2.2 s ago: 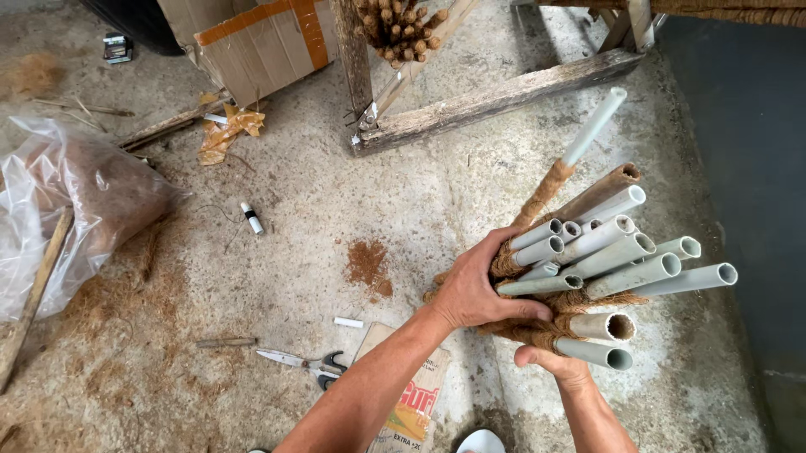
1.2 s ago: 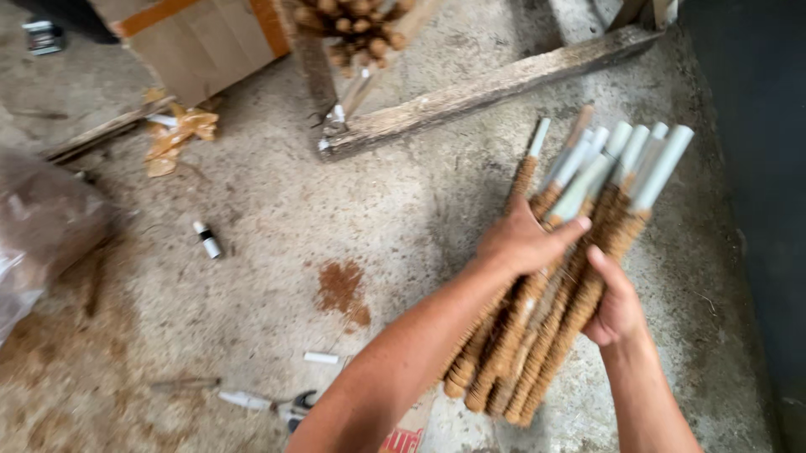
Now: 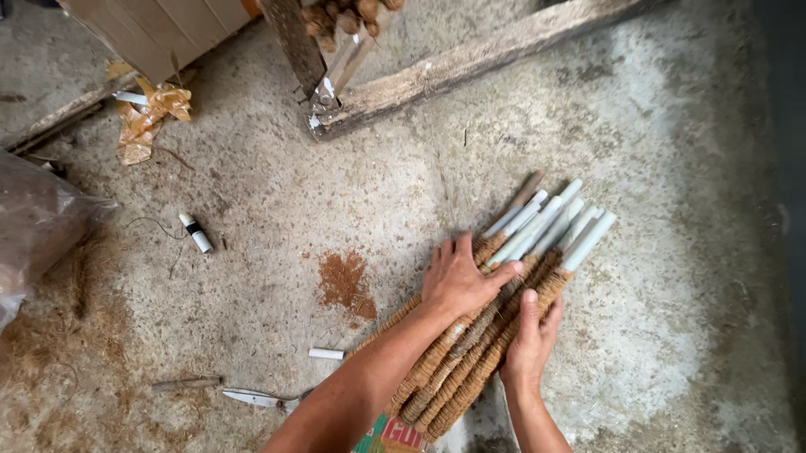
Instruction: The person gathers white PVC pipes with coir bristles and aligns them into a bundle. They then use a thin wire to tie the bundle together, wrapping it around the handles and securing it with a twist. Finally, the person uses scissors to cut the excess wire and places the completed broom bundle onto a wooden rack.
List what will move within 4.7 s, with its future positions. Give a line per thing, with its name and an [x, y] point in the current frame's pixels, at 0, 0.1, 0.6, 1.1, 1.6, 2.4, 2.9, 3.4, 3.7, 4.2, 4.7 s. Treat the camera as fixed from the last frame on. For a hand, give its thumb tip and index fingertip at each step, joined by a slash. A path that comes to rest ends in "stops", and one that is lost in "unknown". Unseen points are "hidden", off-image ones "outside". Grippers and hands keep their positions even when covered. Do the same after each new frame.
bundle of coir-wrapped PVC pipes: [489, 308] [485, 306] [465, 319] [449, 321] stops
small white pipe spool of thin black wire: [195, 232] [195, 232] [195, 232] [195, 232] [213, 212] [213, 415] [198, 385] [169, 357] [162, 361] [143, 356] [144, 351]
left hand: [518, 269]/[467, 236] [499, 255]/[452, 235] [464, 247]/[442, 231] [239, 226]/[232, 223] [223, 227]/[217, 225] [214, 394]/[256, 370] [190, 369]/[226, 358] [153, 346]/[191, 340] [138, 350]/[178, 345] [122, 352]/[160, 346] [120, 348]/[155, 340]
right hand: [532, 295]/[546, 278] [540, 302]/[558, 287] [528, 313]/[554, 292] [590, 349]/[594, 345] [547, 362]/[548, 358] [337, 338]/[328, 327] [373, 328]/[364, 312] [466, 255]/[453, 250] [501, 232]/[492, 230] [561, 192]/[550, 201] [616, 177]/[597, 182]

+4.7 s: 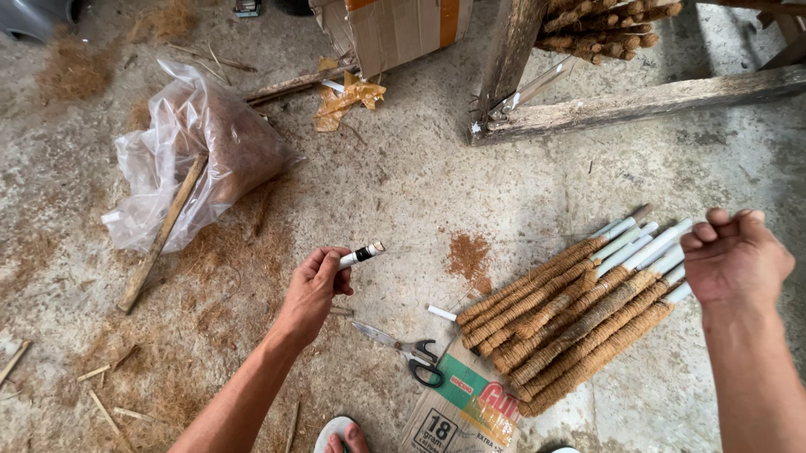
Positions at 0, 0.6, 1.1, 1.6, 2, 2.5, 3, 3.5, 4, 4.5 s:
small white pipe spool of thin black wire: [360, 255] [304, 245] [288, 217] [440, 264] [467, 318] [468, 328] [466, 319] [461, 299] [483, 306] [482, 309]
left hand: [334, 252]/[352, 257] [280, 248]/[296, 249] [272, 236]/[285, 222] [412, 272]/[429, 267] [440, 295]/[454, 310] [440, 305]/[451, 320] [437, 298]/[451, 316] [437, 290]/[448, 298] [454, 299]/[469, 308] [459, 307]/[470, 320]
right hand: [759, 218]/[741, 218] [704, 246]/[697, 253] [675, 225]/[697, 210] [445, 297]/[447, 241] [468, 300]/[457, 304] [472, 319]/[465, 331] [485, 322]/[469, 325] [470, 325]/[468, 322] [503, 310]/[494, 284] [492, 316]/[478, 300]

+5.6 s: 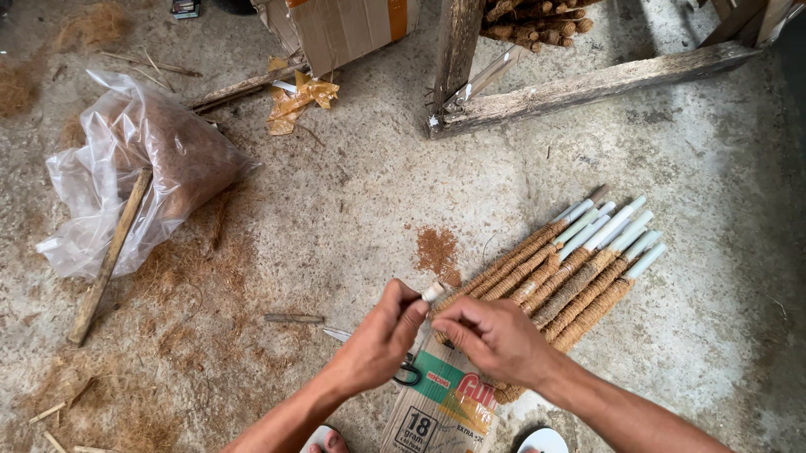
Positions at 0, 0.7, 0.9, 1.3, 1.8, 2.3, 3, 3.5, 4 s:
small white pipe spool of thin black wire: [426, 299] [434, 318] [435, 332] [432, 330] [419, 315] [420, 309] [410, 317] [416, 309] [420, 318]
left hand: [425, 307]/[419, 316] [425, 315]/[421, 329] [430, 333]/[422, 340] [425, 332]/[417, 345] [416, 308]/[410, 321] [413, 296]/[417, 316] [413, 317]/[406, 325] [414, 303]/[411, 314] [417, 313]/[417, 319]
right hand: [440, 327]/[439, 332] [447, 334]/[443, 346] [457, 316]/[455, 330] [449, 321]/[453, 339] [440, 355]/[443, 372] [435, 369]/[436, 380] [453, 326]/[451, 343] [440, 358]/[440, 373] [447, 339]/[450, 357]

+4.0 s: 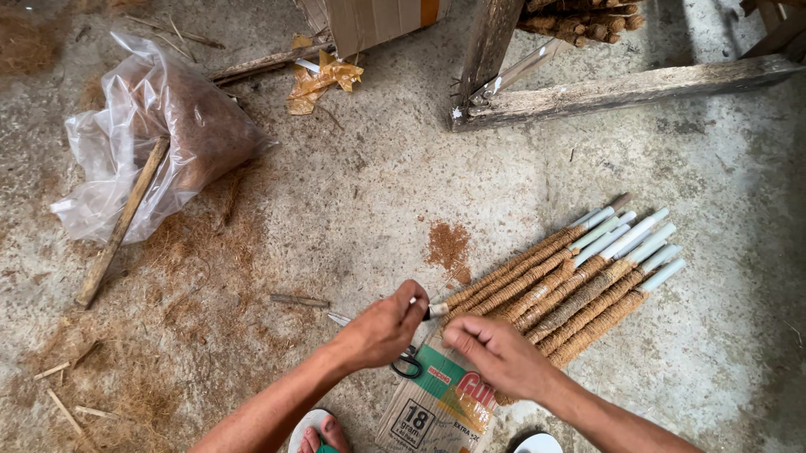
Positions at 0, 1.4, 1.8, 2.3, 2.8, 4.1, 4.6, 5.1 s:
small white pipe spool of thin black wire: [428, 311] [347, 242] [336, 246] [431, 303] [464, 323] [754, 267] [747, 252] [733, 262]
left hand: [426, 305]/[424, 312] [347, 231]/[357, 242] [334, 232]/[347, 242] [433, 293]/[433, 300] [465, 341]/[430, 282] [579, 173]/[571, 186] [607, 160]/[594, 162] [596, 176]/[583, 181]
right hand: [453, 334]/[454, 352] [533, 265]/[519, 272] [624, 192]/[618, 186] [442, 336]/[441, 290] [462, 341]/[458, 311] [753, 248]/[741, 263] [729, 238]/[725, 249] [716, 253]/[720, 267]

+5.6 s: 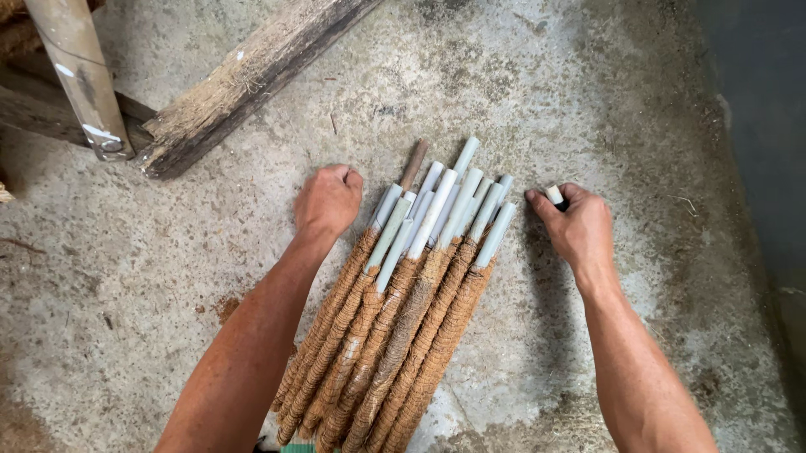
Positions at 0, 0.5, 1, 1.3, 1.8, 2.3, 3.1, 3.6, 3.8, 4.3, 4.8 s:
bundle of coir-wrapped PVC pipes: [394, 299] [394, 299] [394, 299] [398, 306] [395, 315] [386, 323] [389, 320] [383, 325] [380, 325] [369, 328] [381, 321]
small white pipe spool of thin black wire: [557, 199] [534, 258] [489, 310] [476, 313] [467, 315] [459, 328] [447, 346] [478, 330] [487, 336] [446, 361] [436, 377]
left hand: [355, 176]/[353, 199] [345, 215]/[348, 227] [326, 258]/[336, 256] [331, 276]/[341, 287] [330, 294]/[344, 289] [332, 305]/[340, 287] [326, 314]/[343, 294] [286, 313]/[304, 315] [271, 322]/[291, 320] [278, 331]/[288, 347] [301, 334]/[315, 342]
right hand: [530, 198]/[542, 209] [513, 253]/[529, 267] [472, 305]/[482, 279] [465, 314]/[477, 293] [459, 317]/[467, 303] [450, 323]/[436, 306] [465, 325]/[451, 319] [477, 324]/[468, 327] [485, 331]/[477, 331] [433, 360]/[437, 345] [413, 372]/[438, 355]

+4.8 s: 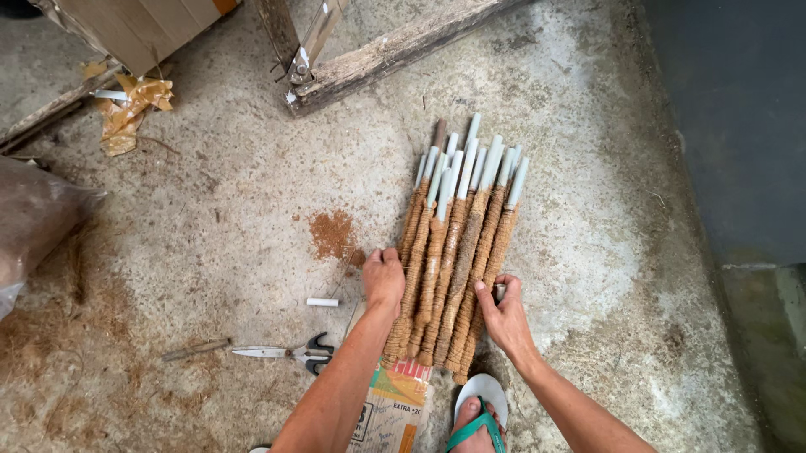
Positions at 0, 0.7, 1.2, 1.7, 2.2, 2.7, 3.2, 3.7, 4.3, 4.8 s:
small white pipe spool of thin black wire: [499, 293] [506, 286] [503, 289] [497, 290] [478, 281] [461, 276] [463, 295] [463, 274] [464, 242] [400, 227]
left hand: [390, 253]/[398, 264] [397, 239]/[395, 240] [399, 241]/[410, 252] [405, 243]/[414, 254] [420, 247]/[422, 253] [421, 242]/[427, 261] [420, 248]/[427, 265] [419, 251]/[427, 265] [444, 259]/[445, 255] [457, 264]/[448, 255]
right hand: [485, 282]/[497, 283] [488, 274]/[495, 279] [482, 281]/[500, 279] [470, 283]/[493, 273] [449, 280]/[465, 279] [437, 282]/[453, 281] [444, 310]/[458, 310] [453, 306]/[475, 313] [449, 256]/[472, 247] [387, 245]/[409, 237]

